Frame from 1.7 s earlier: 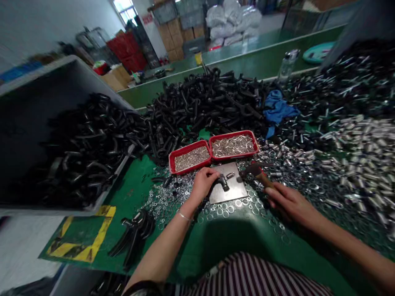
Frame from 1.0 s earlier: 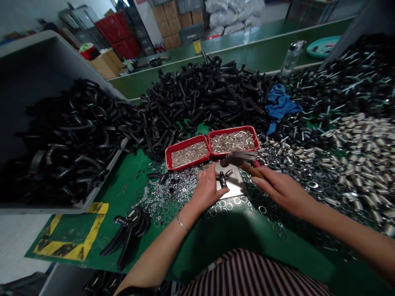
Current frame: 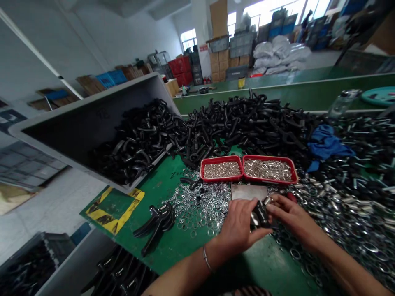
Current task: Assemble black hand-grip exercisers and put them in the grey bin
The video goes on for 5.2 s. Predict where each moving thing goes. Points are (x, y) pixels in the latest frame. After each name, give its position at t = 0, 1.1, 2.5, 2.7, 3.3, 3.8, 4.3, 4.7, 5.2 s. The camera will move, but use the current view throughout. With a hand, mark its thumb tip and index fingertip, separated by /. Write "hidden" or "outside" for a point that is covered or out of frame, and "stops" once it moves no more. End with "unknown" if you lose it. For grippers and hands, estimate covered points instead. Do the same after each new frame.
black grip handle with spring: (259, 216) (265, 212) (267, 233) (267, 242) (255, 215) stops
black hooked grip handle: hidden hidden (256, 205) (259, 218) (253, 197) (244, 204) (244, 204) (251, 198) (254, 197)
right hand: (266, 205)/(264, 206) (282, 197)/(272, 200) (271, 207)/(273, 216) (271, 218)/(267, 224) (334, 194)/(329, 196) (268, 170)/(268, 171) (265, 165)/(264, 166) (279, 179)/(274, 177) (268, 192)/(269, 195)

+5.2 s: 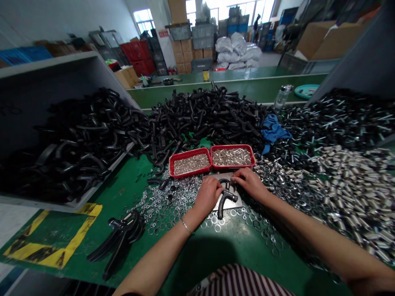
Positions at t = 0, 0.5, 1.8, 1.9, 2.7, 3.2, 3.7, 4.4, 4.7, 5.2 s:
wooden-handled hammer: (272, 214) hidden hidden hidden hidden (253, 192) (259, 187) (274, 184) (290, 180) (284, 183)
red-handled screwdriver: (256, 185) (256, 185) (256, 185) (256, 185) (256, 185) (256, 185) (256, 185) (256, 185) (256, 185) (255, 171)
black grip handle with spring: (224, 200) (229, 197) (229, 199) (229, 200) (223, 201) (225, 203) (224, 203) (226, 194) (215, 193) (217, 195)
black hooked grip handle: (223, 184) (223, 182) (223, 184) (223, 185) (226, 181) (226, 184) (227, 185) (231, 186) (228, 195) (229, 197)
left hand: (224, 187)/(222, 188) (232, 202)/(227, 194) (223, 201)/(226, 192) (223, 201)/(226, 192) (231, 188)/(227, 181) (232, 188)/(229, 182) (232, 188)/(229, 182) (226, 197)/(217, 179) (213, 194)/(212, 185) (220, 197)/(216, 186)
right hand: (233, 176)/(235, 180) (230, 176)/(231, 180) (231, 181)/(232, 185) (231, 180)/(232, 184) (232, 178)/(233, 182) (246, 188)/(250, 185) (261, 192)/(258, 193) (279, 190)/(276, 194) (278, 180)/(277, 180) (246, 174)/(251, 174)

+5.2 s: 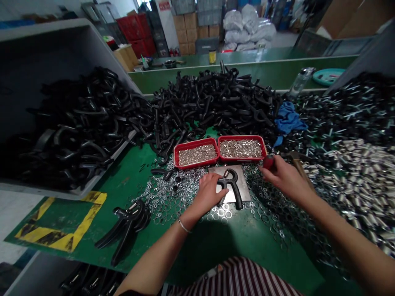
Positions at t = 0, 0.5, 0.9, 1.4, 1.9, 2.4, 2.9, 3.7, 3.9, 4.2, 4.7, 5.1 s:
red-handled screwdriver: (267, 165) (244, 168) (231, 169) (263, 178) stops
left hand: (227, 190)/(223, 179) (227, 190)/(223, 179) (228, 188)/(223, 178) (218, 178)/(219, 169) (189, 154)/(188, 153) (189, 153)/(189, 153) (193, 173)/(192, 172) (228, 180)/(226, 181) (229, 183)/(227, 182) (224, 180)/(226, 178) (195, 153)/(196, 152) (194, 152)/(195, 154)
right hand: (258, 168)/(263, 168) (240, 167)/(242, 169) (227, 168)/(230, 167) (267, 165)/(270, 163) (205, 153)/(205, 155) (203, 153)/(204, 152) (203, 152)/(201, 150) (206, 146)/(204, 146) (229, 157)/(231, 157) (243, 178)/(245, 180) (230, 180)/(230, 182) (230, 181)/(230, 182)

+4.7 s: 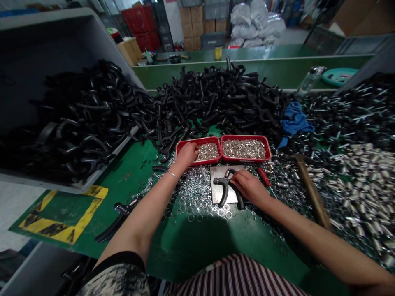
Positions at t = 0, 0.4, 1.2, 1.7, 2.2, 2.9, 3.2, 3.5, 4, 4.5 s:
wooden-handled hammer: (313, 194) (313, 194) (313, 194) (313, 194) (320, 179) (257, 194) (262, 193) (280, 195) (278, 187) (279, 166)
left hand: (197, 151)/(198, 150) (196, 150)/(197, 152) (194, 148)/(196, 147) (196, 145)/(197, 146) (229, 184)/(229, 184) (213, 176)/(217, 175) (223, 175)/(224, 173) (230, 169)/(232, 170) (231, 171)/(231, 173) (226, 178)/(228, 176)
right hand: (232, 181)/(232, 183) (233, 182)/(232, 183) (232, 181)/(231, 182) (260, 180)/(255, 175) (310, 176)/(314, 177) (252, 195)/(255, 202) (256, 194)/(260, 203) (267, 191)/(266, 200) (265, 187)/(264, 194) (270, 169)/(266, 176)

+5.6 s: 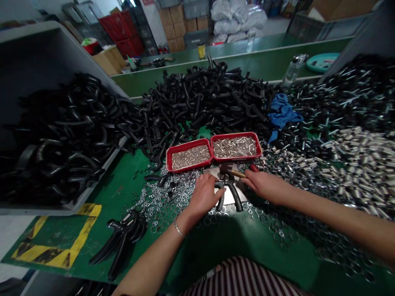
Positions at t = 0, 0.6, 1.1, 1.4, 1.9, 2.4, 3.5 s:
wooden-handled hammer: (247, 177) (245, 179) (285, 176) (309, 190) stops
black grip handle with spring: (221, 193) (220, 194) (219, 190) (248, 192) (241, 208) (239, 217) (227, 216)
black hooked grip handle: (235, 193) (233, 194) (235, 191) (262, 195) (259, 207) (260, 212) (246, 215)
left hand: (225, 189)/(219, 182) (220, 188)/(213, 181) (224, 200)/(220, 200) (250, 209)/(245, 204) (246, 205)/(241, 198) (242, 214)/(241, 206) (218, 215)/(221, 210)
right hand: (242, 179)/(249, 183) (242, 181)/(250, 186) (273, 172)/(275, 176) (255, 197)/(252, 206) (248, 209)/(246, 213) (249, 216)/(248, 217) (234, 220)/(233, 218)

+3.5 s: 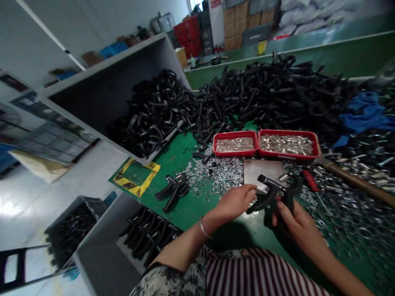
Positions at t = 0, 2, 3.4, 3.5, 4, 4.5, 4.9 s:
black grip handle with spring: (269, 192) (174, 183) stops
black hooked grip handle: (289, 197) (178, 193) stops
short black plastic piece: hidden (221, 174) (231, 167) (233, 169) (238, 172) (233, 165) (247, 168)
metal spring with adjusting screw: hidden hidden (261, 182) (260, 181) (263, 181) (271, 173) (273, 172)
left hand: (257, 193)/(259, 192) (216, 173)/(223, 172) (250, 170)/(250, 167) (253, 171)/(252, 169) (259, 176)/(258, 175) (237, 171)/(240, 161) (249, 175)/(250, 164)
right hand: (273, 202)/(269, 204) (358, 164)/(367, 168) (264, 178)/(263, 176) (265, 176)/(264, 174) (268, 174)/(266, 177) (271, 171)/(271, 169) (276, 170)/(278, 169)

